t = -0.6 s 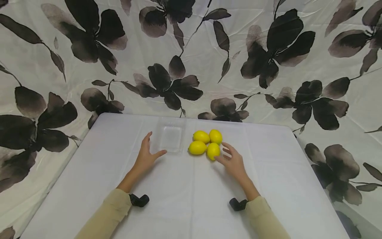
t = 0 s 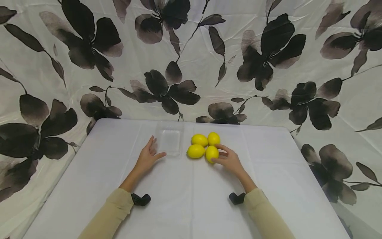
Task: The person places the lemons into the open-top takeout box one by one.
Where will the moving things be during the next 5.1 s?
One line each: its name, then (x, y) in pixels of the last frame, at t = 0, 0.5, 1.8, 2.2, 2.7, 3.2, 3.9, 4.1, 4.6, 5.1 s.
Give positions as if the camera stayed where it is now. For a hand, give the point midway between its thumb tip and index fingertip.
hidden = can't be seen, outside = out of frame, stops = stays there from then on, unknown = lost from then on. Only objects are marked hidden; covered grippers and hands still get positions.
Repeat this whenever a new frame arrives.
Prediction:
yellow lemon: (212, 155) (216, 160) (182, 141) (172, 147) (165, 151) stops
left hand: (154, 144) (155, 155) (153, 151) stops
right hand: (207, 151) (211, 158) (177, 139) (165, 145) (159, 148) (161, 149) (175, 143) (182, 143) (193, 147) (192, 151)

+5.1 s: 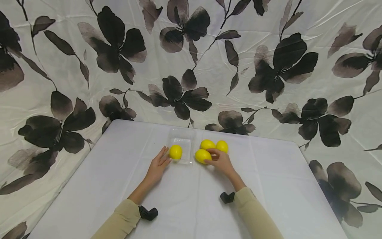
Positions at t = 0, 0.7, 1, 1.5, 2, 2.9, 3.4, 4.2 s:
yellow lemon: (203, 157) (205, 153) (202, 148) (191, 147) (188, 150) stops
right hand: (200, 154) (202, 150) (199, 145) (188, 144) (184, 146) (201, 142) (213, 140) (216, 145)

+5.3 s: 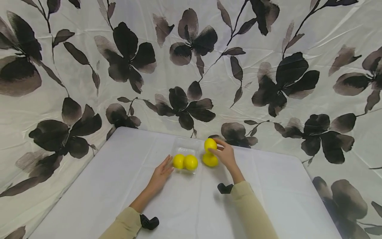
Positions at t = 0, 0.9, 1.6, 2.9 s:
yellow lemon: (210, 146) (186, 148) (187, 152) (187, 152)
right hand: (205, 143) (180, 144) (186, 144) (203, 155)

